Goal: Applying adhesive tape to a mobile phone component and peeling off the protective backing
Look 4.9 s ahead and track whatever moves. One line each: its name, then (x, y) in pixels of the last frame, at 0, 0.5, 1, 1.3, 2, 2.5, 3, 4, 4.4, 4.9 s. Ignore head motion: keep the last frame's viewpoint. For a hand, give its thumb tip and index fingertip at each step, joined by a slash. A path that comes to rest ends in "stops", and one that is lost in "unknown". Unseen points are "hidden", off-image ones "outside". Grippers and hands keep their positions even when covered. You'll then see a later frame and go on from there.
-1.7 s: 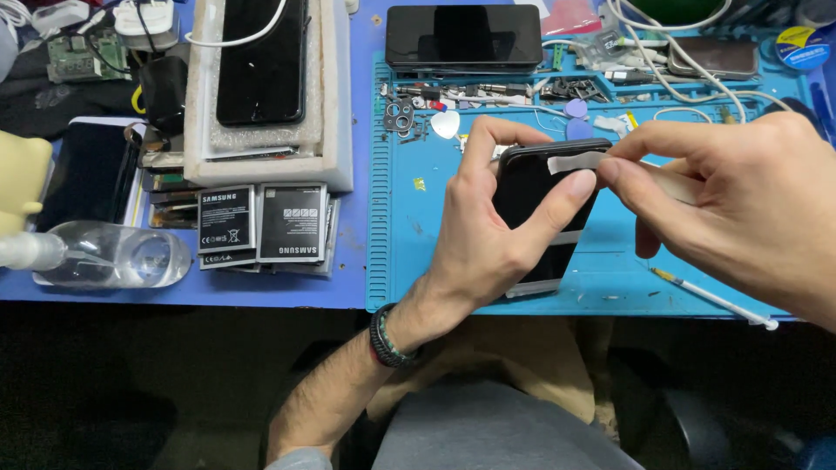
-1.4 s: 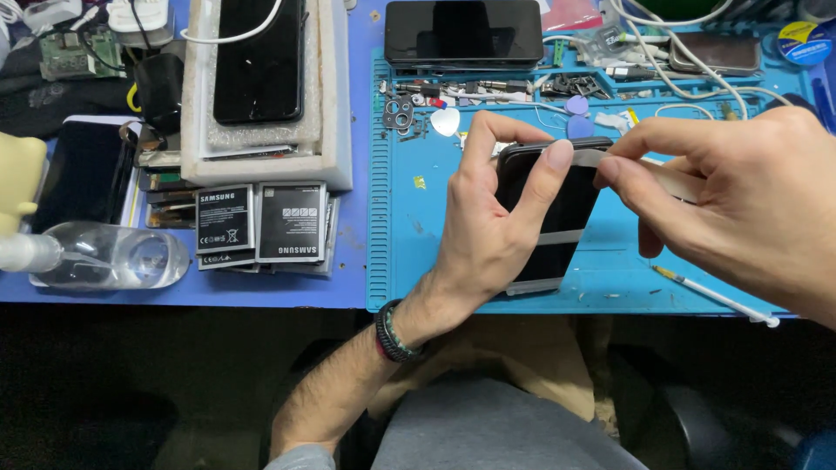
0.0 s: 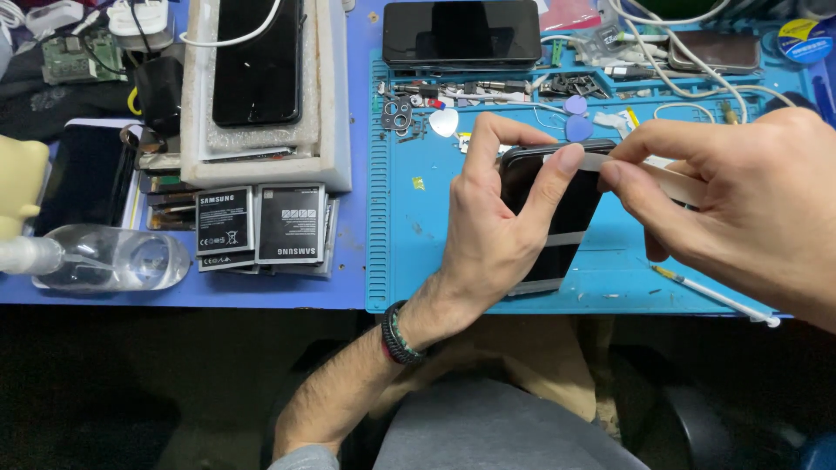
black smartphone with tape bands: (554, 222) (557, 221) (584, 235) (588, 256) (594, 223) (579, 215) (590, 222) (577, 204) (565, 223) (541, 188)
roll of white masking tape: (682, 188) (694, 187) (705, 187) (715, 203) (754, 178) (701, 181) (709, 194) (688, 180) (678, 215) (642, 202)
left hand: (572, 155)/(545, 151) (567, 158)/(540, 152) (599, 195)/(569, 175) (601, 188)/(569, 178) (600, 141)/(596, 137) (592, 150)/(578, 128) (607, 172)/(611, 163) (616, 226)/(560, 104) (583, 250)/(550, 133) (554, 262)/(532, 107)
right hand: (607, 160)/(619, 191) (613, 163)/(621, 193) (671, 203)/(647, 206) (688, 205)/(637, 209) (693, 162)/(658, 172) (657, 190)/(645, 189) (676, 203)/(650, 200) (635, 198)/(638, 208) (597, 259)/(607, 264) (582, 263)/(562, 242)

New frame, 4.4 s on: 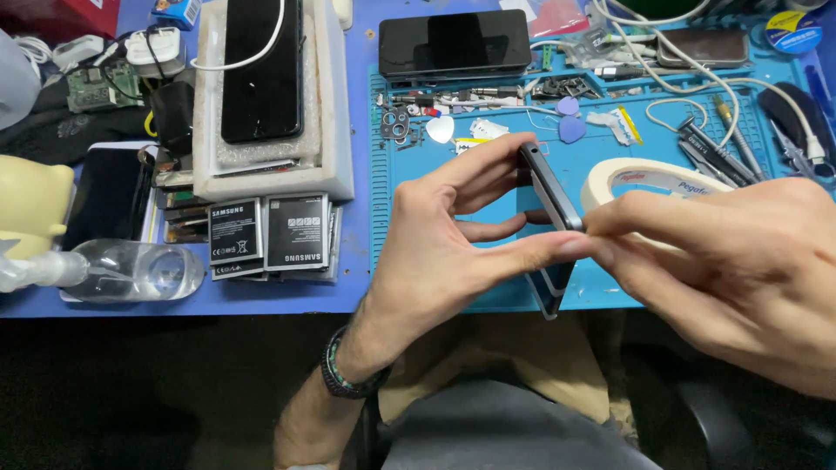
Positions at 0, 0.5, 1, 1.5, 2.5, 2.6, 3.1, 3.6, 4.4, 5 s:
black smartphone with tape bands: (551, 222) (526, 189) (514, 173) (512, 184) (535, 183) (541, 196) (559, 235) (561, 242) (570, 262) (561, 263)
roll of white masking tape: (660, 209) (627, 199) (610, 181) (612, 185) (664, 148) (661, 144) (704, 169) hidden hidden hidden
left hand: (567, 246)/(535, 136) (542, 259)/(513, 114) (520, 227)/(515, 99) (505, 240)/(521, 116) (518, 204)/(527, 137) (515, 193)/(531, 140) (533, 183)/(529, 212) (532, 177)/(509, 222) (529, 184)/(499, 231) (536, 181)/(552, 197)
right hand: (585, 255)/(596, 260) (573, 260)/(552, 240) (566, 237)/(517, 221) (573, 233)/(527, 220) (604, 190)/(582, 161) (605, 178)/(573, 158) (625, 174)/(625, 179) (644, 170)/(626, 190) (652, 189)/(648, 218) (636, 185)/(634, 210)

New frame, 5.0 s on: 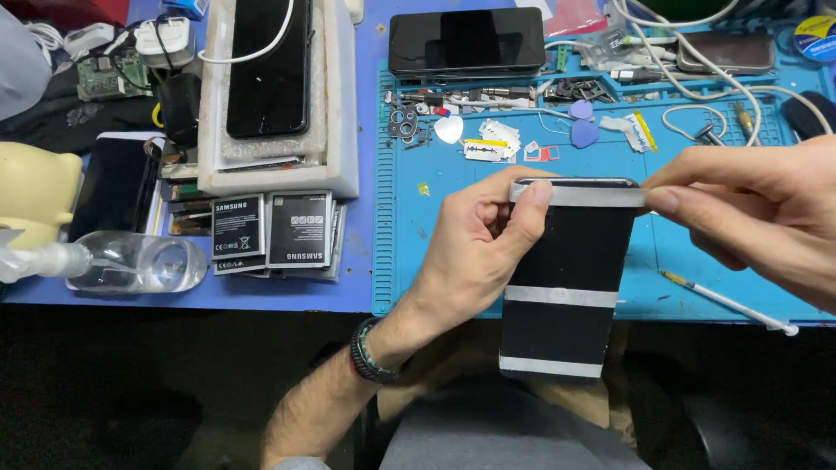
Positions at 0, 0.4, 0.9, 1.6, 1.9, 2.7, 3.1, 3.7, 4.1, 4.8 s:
black smartphone with tape bands: (567, 277) (566, 279) (564, 288) (549, 277) (549, 263) (544, 268) (551, 263) (552, 208) (528, 217) (504, 279)
roll of white masking tape: hidden hidden hidden (699, 217) (681, 204) (671, 204) (716, 224) (672, 180) (632, 197) (626, 210)
left hand: (544, 192)/(560, 208) (556, 197)/(563, 200) (557, 211)/(563, 205) (589, 200)/(563, 184) (603, 199)/(585, 176) (599, 202)/(578, 185) (593, 208)/(568, 182) (592, 214)/(549, 101) (561, 252)/(532, 116) (496, 282)/(526, 168)
right hand: (648, 199)/(645, 224) (647, 201)/(644, 229) (645, 212)/(642, 243) (631, 212)/(630, 238) (628, 207)/(624, 216) (632, 221)/(612, 209) (639, 226)/(628, 230) (615, 193)/(623, 191) (591, 253)/(559, 227) (584, 247)/(561, 237)

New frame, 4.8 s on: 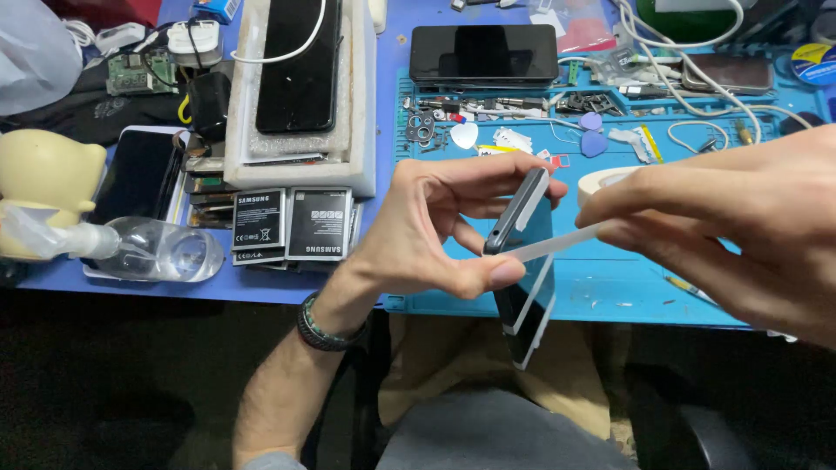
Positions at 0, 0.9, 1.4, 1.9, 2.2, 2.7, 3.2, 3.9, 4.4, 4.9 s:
black smartphone with tape bands: (525, 268) (561, 235) (575, 227) (581, 204) (568, 238) (534, 232) (565, 261) (564, 260) (564, 248) (553, 209)
roll of white masking tape: (647, 198) (661, 158) (688, 155) (720, 158) (670, 181) (834, 139) (819, 183) stops
left hand: (517, 270)/(548, 164) (527, 252)/(592, 163) (597, 189)/(615, 151) (633, 184)/(630, 154) (611, 217)/(620, 197) (511, 134)/(513, 128) (617, 205)/(562, 113) (617, 184)/(567, 70) (595, 145)/(553, 56) (615, 330)/(664, 362)
right hand: (604, 237)/(581, 228) (603, 183)/(616, 163) (606, 176)/(625, 162) (654, 161)/(644, 154) (619, 221)/(622, 192) (819, 128)/outside (599, 217)/(612, 205) (717, 177)/(629, 181) (611, 164)/(597, 171) (599, 224)/(614, 255)

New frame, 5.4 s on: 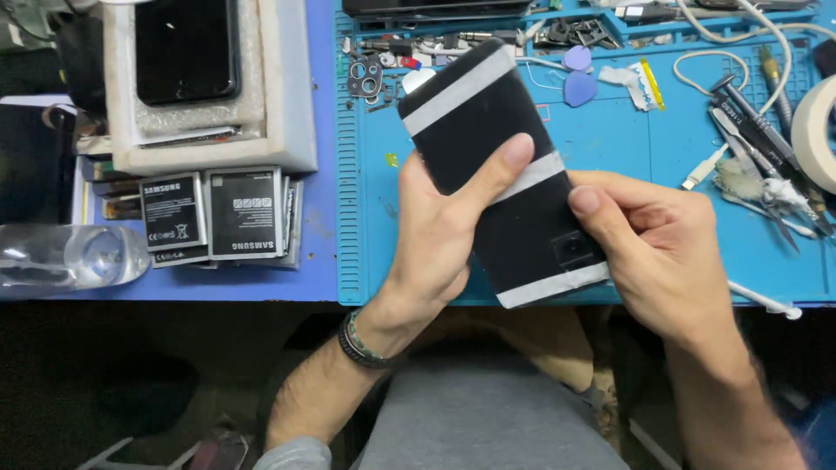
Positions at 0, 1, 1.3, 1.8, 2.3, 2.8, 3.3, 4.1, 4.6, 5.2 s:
black smartphone with tape bands: (503, 180) (472, 172) (459, 164) (451, 157) (470, 149) (473, 154) stops
left hand: (523, 143)/(512, 128) (482, 131)/(460, 99) (468, 118)/(426, 80) (451, 110)/(409, 77) (503, 153)/(483, 124) (508, 162)/(486, 125) (505, 163)/(484, 128) (518, 163)/(497, 125) (518, 158)/(491, 117) (523, 175)/(505, 144)
right hand: (579, 193)/(550, 182) (548, 193)/(572, 244) (554, 220)/(551, 228) (549, 229)/(534, 214) (576, 216)/(571, 205) (572, 223)/(574, 221) (569, 227)/(570, 218) (577, 203)/(574, 201) (584, 230)/(585, 224) (583, 221)/(584, 209)

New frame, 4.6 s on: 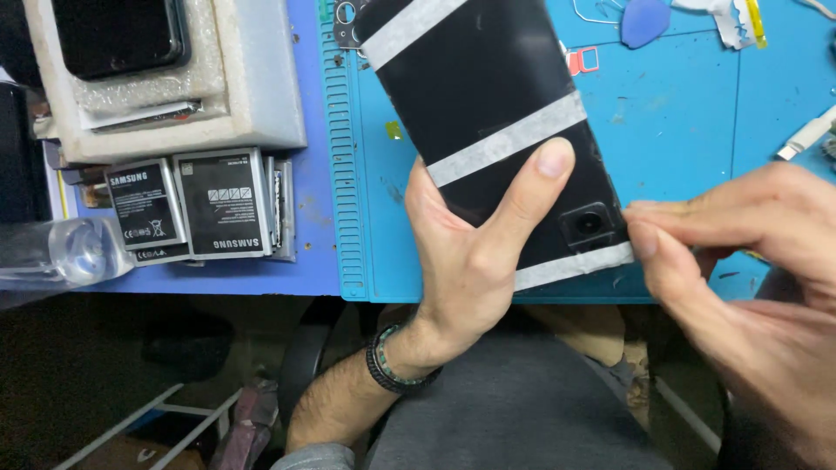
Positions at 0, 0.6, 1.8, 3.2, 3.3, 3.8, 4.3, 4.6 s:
black smartphone with tape bands: (499, 131) (495, 141) (475, 131) (522, 162) (508, 154) (486, 145) (472, 134) (480, 140)
left hand: (558, 145)/(519, 82) (564, 170)/(539, 123) (541, 153)/(511, 102) (600, 209)/(568, 150) (586, 196)/(529, 111) (563, 190)/(507, 121) (554, 169)/(508, 118) (562, 178)/(518, 124)
right hand: (639, 226)/(640, 219) (640, 217)/(641, 199) (609, 200)/(618, 186) (626, 164)/(702, 260) (612, 190)/(674, 250) (600, 197)/(652, 241) (614, 229)/(624, 215) (617, 220)/(625, 211)

